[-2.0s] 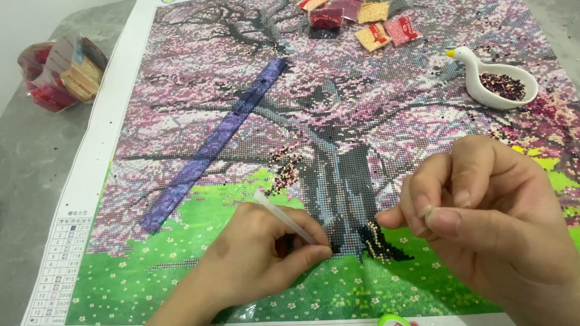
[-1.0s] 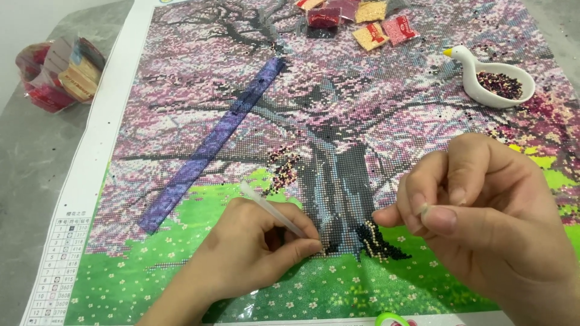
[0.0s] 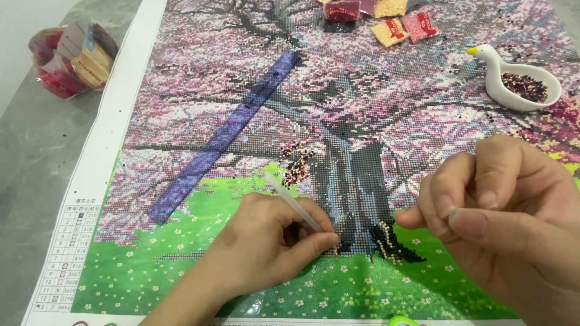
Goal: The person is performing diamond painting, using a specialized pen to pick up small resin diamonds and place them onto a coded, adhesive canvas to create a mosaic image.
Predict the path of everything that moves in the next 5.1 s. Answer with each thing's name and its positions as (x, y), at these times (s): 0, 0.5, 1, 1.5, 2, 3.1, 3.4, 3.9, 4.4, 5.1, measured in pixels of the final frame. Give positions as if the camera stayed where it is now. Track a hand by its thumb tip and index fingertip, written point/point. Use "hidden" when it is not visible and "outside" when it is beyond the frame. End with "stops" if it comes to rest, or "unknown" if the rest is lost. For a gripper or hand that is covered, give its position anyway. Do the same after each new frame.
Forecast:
translucent white diamond painting pen: (300, 212) (275, 160) (290, 175) (290, 175) (294, 166) (348, 173) (350, 172) (348, 178) (353, 183) (324, 166)
left hand: (338, 240)/(324, 248) (299, 201)/(268, 213) (226, 171)/(207, 146) (281, 197)/(263, 195) (278, 205)/(280, 178) (362, 200)/(366, 196) (363, 199)/(369, 200) (357, 205)/(360, 203) (353, 210)/(358, 208) (345, 196)/(353, 195)
right hand: (456, 216)/(491, 208) (399, 199)/(436, 205) (436, 143)/(451, 128) (443, 143)/(458, 137) (445, 139)/(462, 133) (461, 172)/(472, 148) (455, 176)/(466, 152) (418, 165)/(425, 148) (414, 151)/(423, 137) (406, 156)/(403, 140)

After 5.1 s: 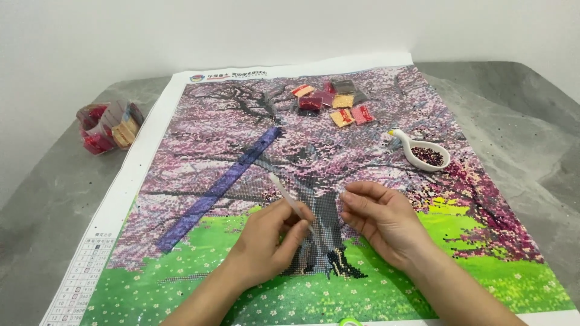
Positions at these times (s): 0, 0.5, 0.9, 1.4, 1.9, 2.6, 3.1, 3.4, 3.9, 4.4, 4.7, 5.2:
translucent white diamond painting pen: (293, 205) (278, 206) (275, 208) (268, 203) (252, 202) (295, 242) (277, 249) (265, 261) (281, 265) (280, 264) (273, 260) (300, 224)
left hand: (305, 222)/(311, 223) (306, 217)/(310, 215) (304, 216)/(306, 212) (292, 216)/(296, 217) (283, 215)/(285, 215) (314, 239)/(316, 229) (312, 246)/(314, 242) (311, 249)/(317, 250) (320, 248)/(323, 253) (314, 247)/(319, 254) (306, 241)/(312, 247) (297, 223)/(302, 217)
right hand: (348, 199)/(346, 189) (330, 215)/(326, 200) (327, 220)/(322, 201) (326, 218)/(318, 198) (330, 220)/(330, 201) (322, 240)/(329, 222) (331, 247)/(335, 221) (328, 261)/(340, 226) (328, 257)/(343, 226) (335, 251)/(362, 216) (346, 254)/(373, 212) (352, 254)/(377, 208)

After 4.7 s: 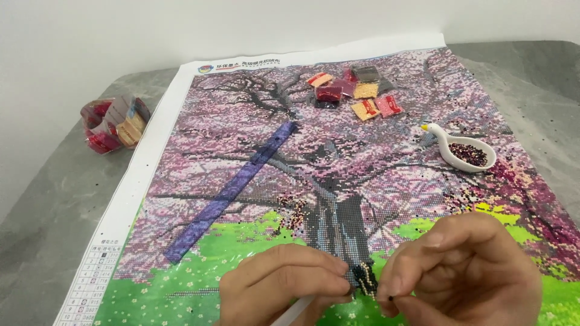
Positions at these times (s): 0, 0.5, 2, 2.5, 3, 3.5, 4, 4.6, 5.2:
translucent white diamond painting pen: (298, 308) (324, 240) (271, 218) (272, 218) (269, 214) (274, 228) (275, 236) (292, 246) (308, 253)
left hand: (341, 283)/(348, 289) (320, 238)/(326, 231) (298, 237)/(293, 237) (300, 236)/(291, 238) (299, 234)/(293, 238) (301, 256)/(292, 258) (313, 265)/(300, 269) (319, 266)/(313, 269) (328, 276)/(318, 274)
right hand: (393, 300)/(430, 246) (402, 302)/(435, 240) (397, 237)/(391, 224) (392, 237)/(385, 226) (318, 278)/(311, 246) (330, 258)/(333, 248) (346, 237)/(347, 239) stops

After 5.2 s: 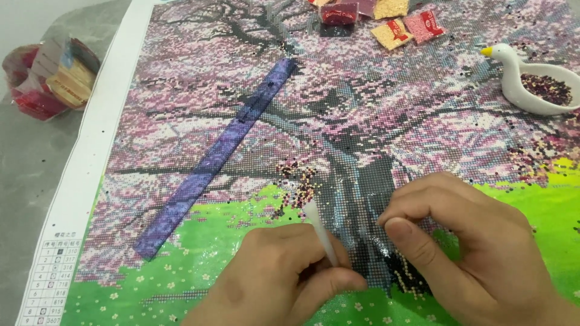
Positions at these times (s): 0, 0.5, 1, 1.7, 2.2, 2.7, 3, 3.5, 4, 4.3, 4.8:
translucent white diamond painting pen: (329, 248) (320, 233) (321, 235) (318, 229) (318, 231) (270, 229) (278, 230) (280, 233) (284, 230) (284, 225) (288, 225)
left hand: (363, 282)/(345, 276) (361, 273)/(336, 280) (362, 272)/(339, 277) (358, 265)/(343, 274) (360, 271)/(339, 280) (311, 267)/(304, 265) (319, 271)/(309, 268) (322, 274)/(310, 269) (323, 269)/(315, 270) (324, 264)/(311, 265) (328, 267)/(315, 266)

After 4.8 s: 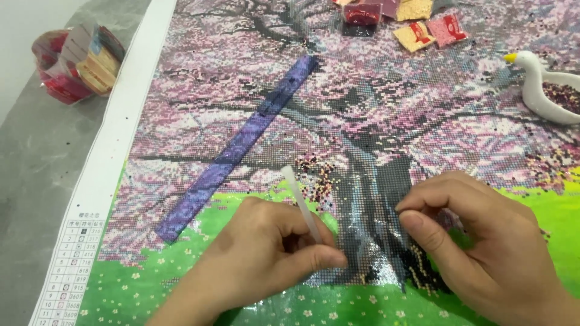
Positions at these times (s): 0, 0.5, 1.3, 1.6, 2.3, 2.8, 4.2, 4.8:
translucent white diamond painting pen: (308, 218) (313, 230) (330, 246) (335, 248) (320, 235) (254, 191) (287, 257) (287, 247)
left hand: (346, 260)/(333, 259) (352, 281)/(341, 277) (377, 282)/(358, 278) (381, 282)/(362, 278) (375, 273)/(359, 270) (312, 221)/(317, 225) (308, 289)/(302, 268) (312, 283)/(304, 264)
right hand: (408, 216)/(405, 216) (406, 212)/(403, 214) (411, 209)/(410, 211) (410, 208)/(410, 210) (413, 208)/(413, 209) (401, 240)/(399, 236) (412, 203)/(407, 202) (412, 202)/(408, 204)

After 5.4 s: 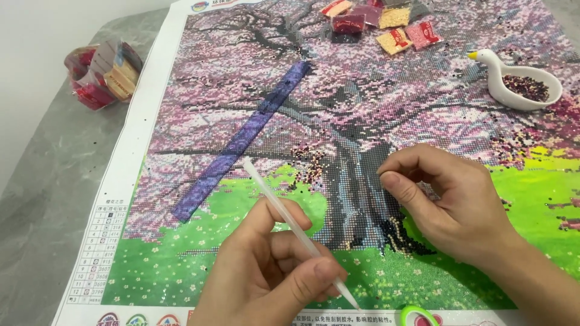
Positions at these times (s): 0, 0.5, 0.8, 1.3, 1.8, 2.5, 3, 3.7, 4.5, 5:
translucent white diamond painting pen: (299, 232) (317, 215) (320, 217) (328, 223) (328, 222) (281, 167) (273, 180) stops
translucent purple ruler: (243, 139) (243, 139) (243, 139) (243, 139) (243, 139) (243, 139) (249, 134) (420, 255) (421, 244) (432, 247)
left hand: (330, 262)/(309, 230) (339, 238)/(330, 223) (342, 239)/(334, 227) (346, 240)/(339, 230) (346, 241)/(339, 231) (275, 200)/(264, 186) (221, 183)/(211, 163) (358, 261)/(356, 250) (332, 243)/(335, 209) (355, 267)/(353, 212)
right hand: (386, 178)/(384, 176) (392, 175)/(386, 175) (389, 175)/(386, 176) (387, 176)/(385, 179) (389, 175)/(385, 176) (399, 171)/(393, 167) (424, 155)/(416, 151) (417, 243)/(431, 255) (402, 240)/(426, 249) (420, 224)/(417, 238)

